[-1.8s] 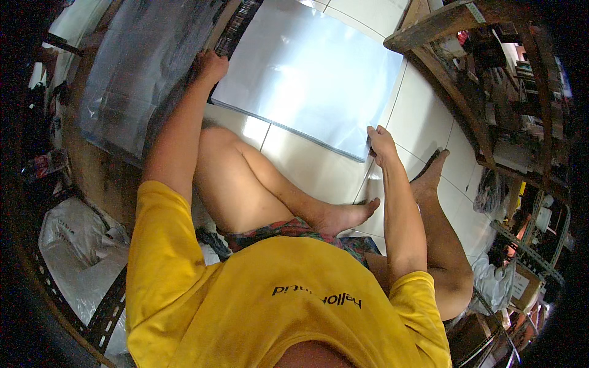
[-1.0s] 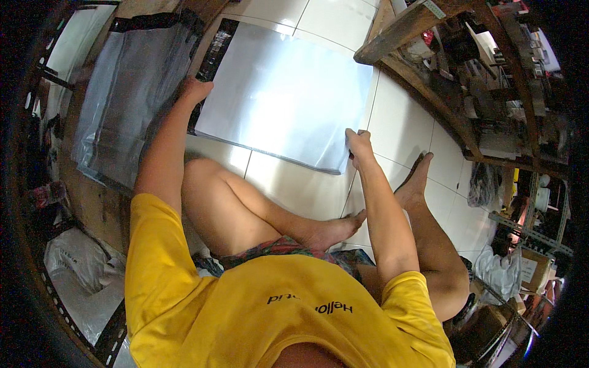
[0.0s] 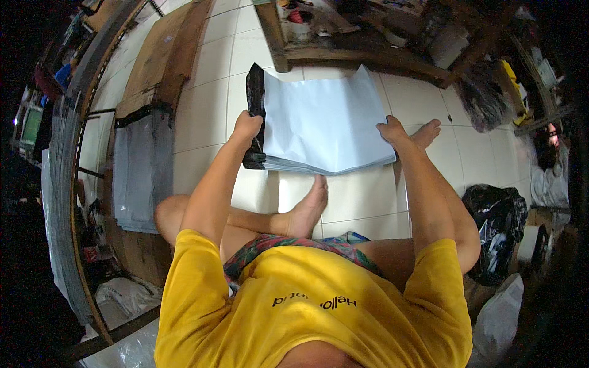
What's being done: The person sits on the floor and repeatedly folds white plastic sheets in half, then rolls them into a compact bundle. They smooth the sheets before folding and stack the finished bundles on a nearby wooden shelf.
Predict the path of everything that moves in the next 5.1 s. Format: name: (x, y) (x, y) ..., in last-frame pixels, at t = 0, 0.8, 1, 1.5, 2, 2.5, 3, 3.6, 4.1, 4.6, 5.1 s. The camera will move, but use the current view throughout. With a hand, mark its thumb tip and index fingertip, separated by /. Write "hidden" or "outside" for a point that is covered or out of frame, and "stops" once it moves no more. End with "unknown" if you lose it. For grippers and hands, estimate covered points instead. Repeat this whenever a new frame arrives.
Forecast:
stack of white plastic mailer bags with black strip: (319, 126) (321, 142) stops
left hand: (258, 119)/(254, 117) (256, 153)/(251, 151) (260, 158)/(251, 153) (256, 158)/(254, 152) (254, 161)/(244, 154) (390, 160)/(393, 142) (383, 111)/(382, 94) (348, 174)/(336, 152) (304, 169)/(288, 150) (315, 152)/(303, 139) (320, 115)/(303, 98)
right hand: (376, 125)/(386, 119) (383, 144)/(388, 137) (388, 145)/(391, 139) (391, 154)/(395, 139) (368, 170)/(384, 150) (365, 170)/(379, 147) (364, 176)/(378, 156) (372, 172)/(382, 151) (373, 148)/(380, 127) (355, 124)/(360, 100) (355, 125)/(358, 101)

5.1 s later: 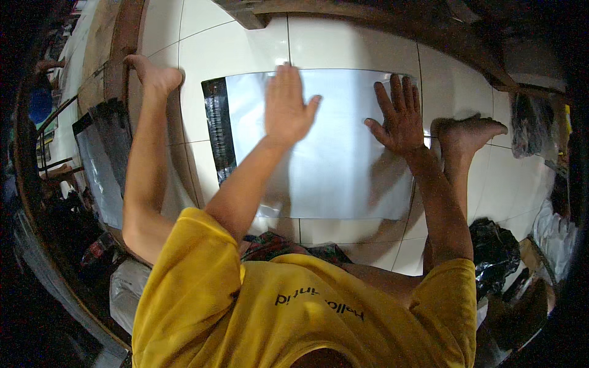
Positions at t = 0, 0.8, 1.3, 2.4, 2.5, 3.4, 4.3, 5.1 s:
stack of white plastic mailer bags with black strip: (313, 144) (313, 144) (313, 144) (312, 142) (307, 142) (304, 146) (300, 146) (272, 155)
left hand: (317, 96)/(291, 67) (376, 147)/(372, 113) (287, 138)/(264, 109) (236, 130)/(227, 129) (237, 131)/(228, 130) (256, 141)/(265, 137) (263, 149)/(270, 142) (268, 149)/(254, 144)
right hand: (367, 120)/(379, 83) (371, 146)/(383, 119) (370, 146)/(385, 118) (393, 143)/(403, 128) (387, 144)/(398, 127) (357, 139)/(376, 121) (325, 137)/(354, 112) (278, 130)/(300, 118)

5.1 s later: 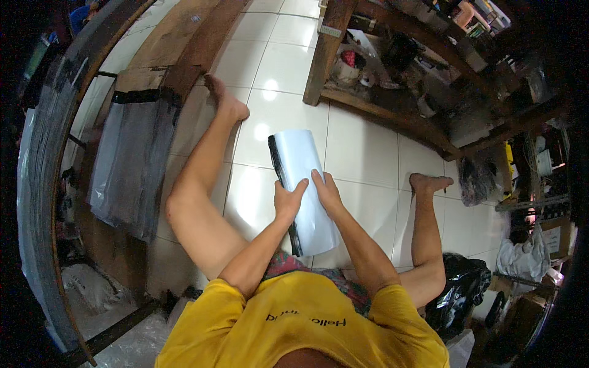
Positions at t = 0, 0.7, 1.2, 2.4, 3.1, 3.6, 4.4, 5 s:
stack of white plastic mailer bags with black strip: (304, 189) (322, 158) (307, 162) (341, 168) (341, 165) (343, 167) (346, 166) (341, 171)
left hand: (307, 181)/(287, 182) (310, 201)/(284, 158) (312, 208)/(292, 166) (323, 213)/(293, 163) (323, 210)/(292, 161) (324, 207)/(295, 163) (322, 207)/(300, 163) (324, 211)/(306, 164)
right hand: (314, 171)/(321, 172) (348, 155)/(364, 93) (282, 172)/(293, 98) (297, 100)/(323, 44) (325, 93)/(333, 37) (299, 81)/(330, 19) (313, 118)/(334, 45) (302, 169)/(319, 79)

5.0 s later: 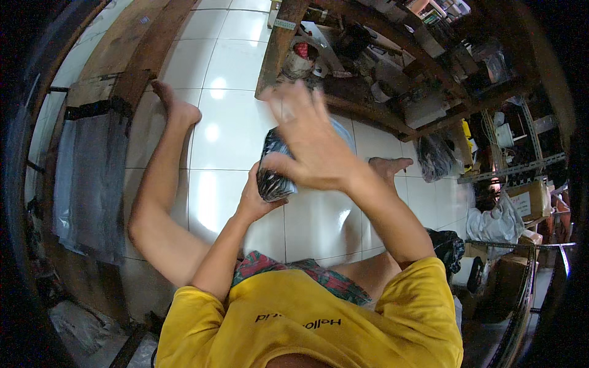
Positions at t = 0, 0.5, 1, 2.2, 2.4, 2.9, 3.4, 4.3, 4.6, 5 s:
stack of white plastic mailer bags with black strip: (299, 164) (294, 157) (286, 163) (276, 181) (269, 184) (286, 187) (278, 185) (282, 185) stops
left hand: (287, 205)/(262, 161) (280, 201)/(262, 161) (271, 196)/(264, 165) (244, 172)/(240, 175) (240, 176)/(237, 179) (236, 177)/(235, 176) (214, 170)/(209, 169) (218, 169)/(210, 167) (214, 172)/(207, 167) (213, 171)/(207, 165)
right hand: (265, 170)/(275, 75) (253, 128)/(278, 34) (286, 127)/(306, 71) (306, 175)/(318, 167) (274, 189)/(276, 175) (329, 196)/(331, 188) (335, 192)/(340, 190) (344, 196)/(343, 186) (343, 195)/(342, 186) (327, 207)/(339, 190)

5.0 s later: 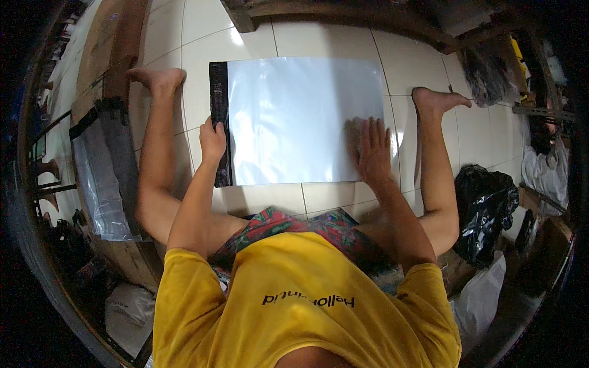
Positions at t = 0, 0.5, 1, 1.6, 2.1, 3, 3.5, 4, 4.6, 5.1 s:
left hand: (219, 122)/(213, 117) (233, 115)/(218, 101) (378, 129)/(383, 105) (377, 139)/(381, 114) (268, 151)/(249, 127) (335, 94)/(315, 66) (266, 82)/(246, 64) (298, 183)/(299, 174) (285, 175)/(287, 165) (243, 167)/(247, 160)
right hand: (357, 141)/(370, 119) (342, 159)/(360, 134) (340, 166)/(356, 138) (345, 162)/(358, 136) (352, 159)/(362, 134) (347, 99)/(357, 70) (350, 97)/(358, 70) (323, 180)/(319, 170) (325, 175)/(320, 166) (347, 168)/(344, 160)

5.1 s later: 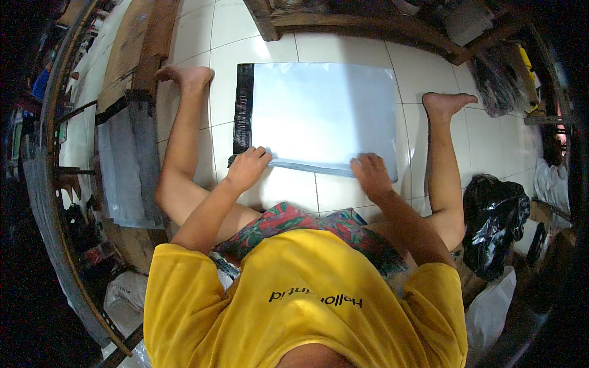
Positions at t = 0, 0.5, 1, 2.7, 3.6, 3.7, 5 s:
stack of white plastic mailer bags with black strip: (315, 118) (317, 116) (318, 121) (323, 117) (309, 132) (309, 129) (405, 74)
left hand: (262, 165)/(266, 159) (241, 161)/(245, 154) (246, 147)/(240, 130) (273, 138)/(272, 118) (313, 124)/(306, 126) (315, 124)/(305, 124) (339, 134)/(317, 100)
right hand: (361, 171)/(358, 163) (390, 166)/(387, 159) (390, 151)/(393, 132) (387, 138)/(385, 111) (319, 155)/(322, 136) (317, 156)/(322, 134) (344, 132)/(347, 103)

